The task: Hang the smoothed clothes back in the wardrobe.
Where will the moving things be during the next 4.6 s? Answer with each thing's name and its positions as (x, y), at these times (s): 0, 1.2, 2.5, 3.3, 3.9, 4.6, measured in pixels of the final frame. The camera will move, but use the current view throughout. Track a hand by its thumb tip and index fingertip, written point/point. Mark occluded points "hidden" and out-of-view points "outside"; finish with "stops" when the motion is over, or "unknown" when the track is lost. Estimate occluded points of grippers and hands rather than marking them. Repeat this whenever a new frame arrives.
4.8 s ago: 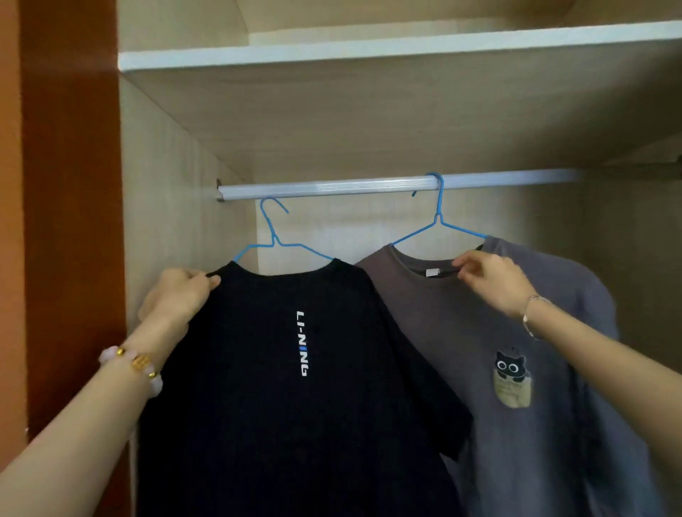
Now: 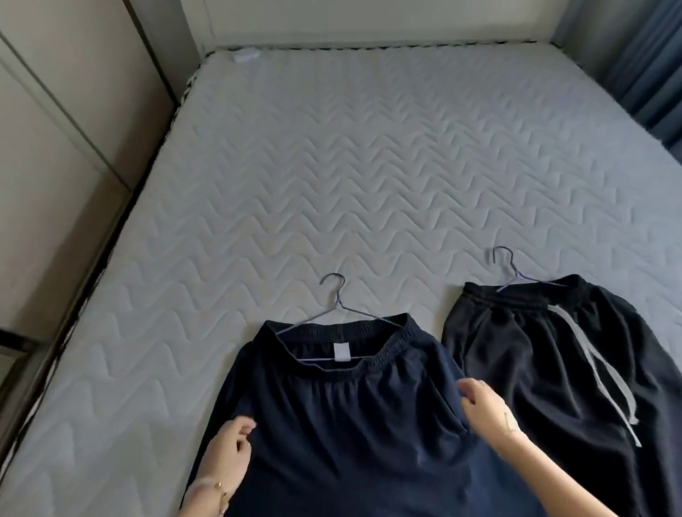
navy shorts on purple hanger: (346, 432) (344, 504) hidden (476, 425) (481, 414) (470, 435)
black drawstring pants on purple hanger: (581, 384) (581, 384) (581, 384) (637, 404) (604, 390) (649, 409)
left hand: (241, 442)/(260, 427) (243, 392)/(241, 399) unknown
right hand: (463, 399)/(452, 388) (490, 436)/(488, 413) unknown

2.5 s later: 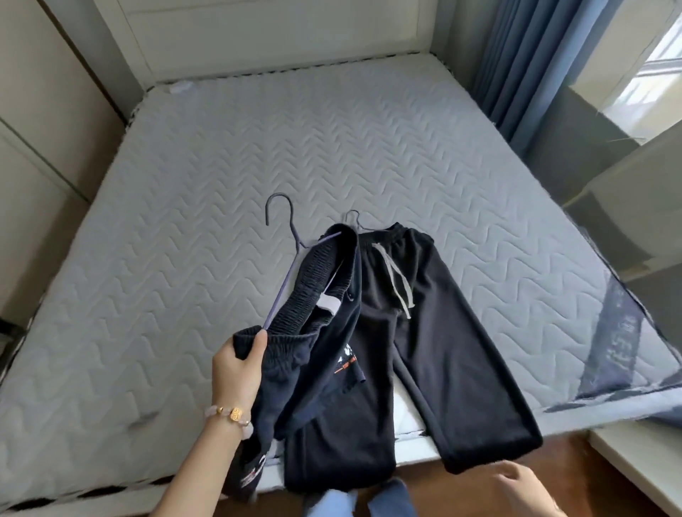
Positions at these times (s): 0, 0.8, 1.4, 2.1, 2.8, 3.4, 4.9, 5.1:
navy shorts on purple hanger: hidden (318, 321) (318, 313) (313, 328) (251, 321) outside hidden hidden
black drawstring pants on purple hanger: (410, 346) (431, 323) (436, 327) (437, 326) (382, 315) (312, 304) outside outside

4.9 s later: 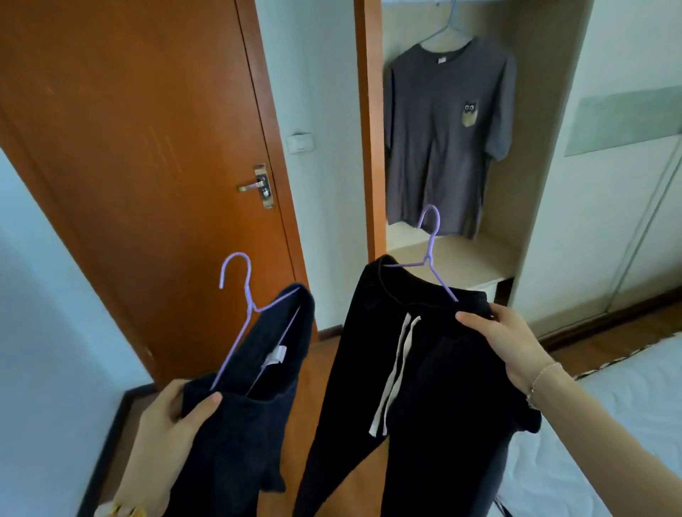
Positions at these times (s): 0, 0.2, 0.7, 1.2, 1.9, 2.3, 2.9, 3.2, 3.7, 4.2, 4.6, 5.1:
navy shorts on purple hanger: (243, 421) (303, 335) (396, 222) (427, 167) (408, 110) (383, 101) (378, 95) (382, 103) (417, 114) (450, 127) (483, 143) (504, 130)
black drawstring pants on purple hanger: (426, 394) (429, 324) (474, 235) (485, 173) (453, 104) (449, 85) (445, 79) (454, 84) (484, 104) (543, 131) (575, 137) (574, 113)
left hand: (220, 396)/(218, 392) (276, 312)/(275, 313) (393, 203)/(395, 198) (421, 148)/(420, 145) (406, 96)/(405, 93) (393, 51)/(386, 58) (385, 45)/(377, 48) (389, 54)/(385, 56) (422, 65)/(424, 64) (465, 76)/(472, 73) (502, 89)/(505, 90) (522, 69)/(520, 67)
right hand: (454, 315)/(452, 310) (456, 266)/(456, 261) (487, 199)/(492, 199) (484, 154)/(482, 152) (462, 90)/(457, 91) (456, 52)/(451, 56) (456, 46)/(450, 50) (461, 51)/(456, 54) (493, 69)/(488, 72) (559, 83)/(555, 88) (597, 89)/(593, 94) (585, 69)/(580, 73)

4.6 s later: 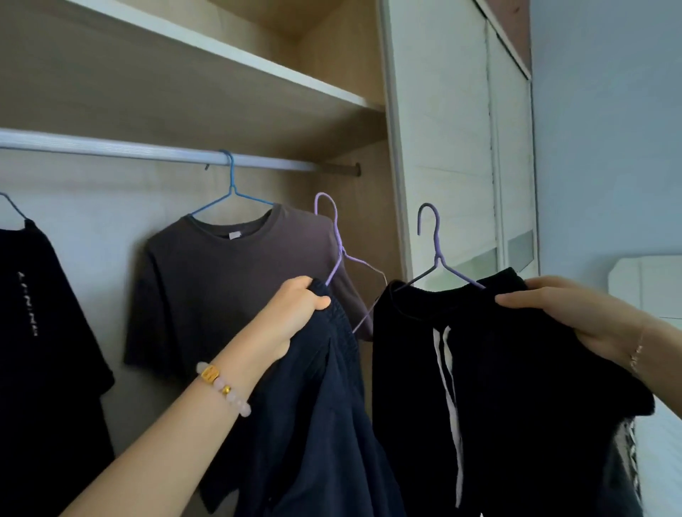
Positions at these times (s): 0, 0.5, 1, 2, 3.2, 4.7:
navy shorts on purple hanger: (314, 421) (348, 347) (346, 315) (340, 300) (281, 287) (259, 319)
black drawstring pants on purple hanger: (496, 400) (446, 329) (420, 287) (372, 272) (355, 273) (385, 259)
left hand: (324, 299)/(330, 298) (346, 252)/(342, 248) (334, 263)/(332, 262) (331, 239)/(333, 235) (273, 219)/(277, 215) (229, 206)/(236, 205)
right hand: (493, 304)/(484, 308) (437, 258)/(432, 263) (410, 251)/(404, 256) (356, 209)/(352, 209) (329, 207)/(330, 194) (303, 327)/(298, 329)

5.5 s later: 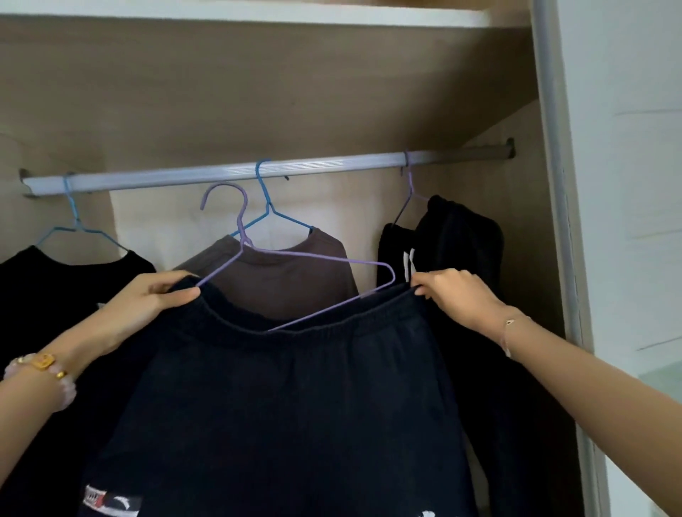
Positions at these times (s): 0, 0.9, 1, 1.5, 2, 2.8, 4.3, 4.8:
gray cat T-shirt on blue hanger: (288, 277) (288, 277) (288, 277) (288, 277) (288, 277) (288, 277) (288, 277) (264, 318)
navy shorts on purple hanger: (293, 416) (311, 419) (314, 423) (355, 396) (380, 394) (310, 351) (346, 319) (355, 324)
black drawstring pants on purple hanger: (480, 352) (480, 352) (480, 352) (480, 352) (480, 352) (480, 352) (438, 299) (439, 296)
left hand: (202, 290)/(216, 285) (227, 293)/(238, 290) (228, 295)/(237, 295) (211, 294)/(222, 300) (255, 297)/(259, 305) (232, 226)/(240, 253) (323, 204)/(324, 222) (247, 248)/(251, 267)
right hand: (421, 286)/(416, 288) (393, 273)/(385, 278) (393, 277)/(383, 288) (422, 238)/(420, 250) (445, 227)/(445, 239) (395, 241)/(397, 252) (435, 225)/(432, 220) (440, 222)/(438, 217)

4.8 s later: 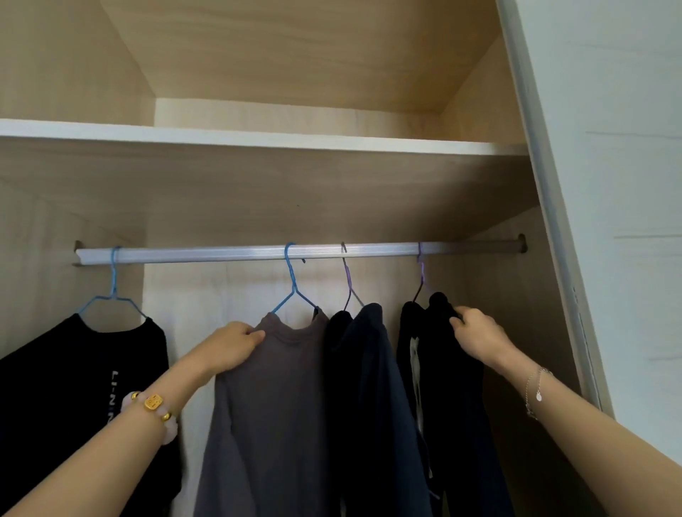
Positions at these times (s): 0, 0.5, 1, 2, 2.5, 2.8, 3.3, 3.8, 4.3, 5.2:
gray cat T-shirt on blue hanger: (272, 416) (237, 441) (180, 446) (179, 478) (179, 478) (179, 478) (153, 449) (136, 474) (98, 505) outside
navy shorts on purple hanger: (371, 416) (371, 416) (371, 416) (263, 436) (267, 440) (286, 437) (305, 424) (304, 435) (315, 469) outside
black drawstring pants on purple hanger: (453, 405) (434, 413) (393, 415) (348, 424) (339, 440) (348, 444) (348, 444) (348, 444) (348, 444) (304, 407)
left hand: (262, 330)/(264, 349) (194, 344)/(190, 353) (168, 339)/(166, 330) (243, 327)/(235, 334) (283, 340)/(279, 326) (261, 362)/(268, 338) (181, 343)/(200, 326) (150, 365)/(154, 352) (143, 360)/(154, 357) (436, 373)/(434, 366)
right hand: (453, 317)/(451, 310) (450, 322)/(448, 312) (409, 327)/(399, 319) (366, 330)/(352, 330) (315, 293)/(318, 281) (269, 335)/(275, 340) (293, 323)/(298, 320) (301, 302)/(309, 303) (301, 346)/(304, 347) unknown

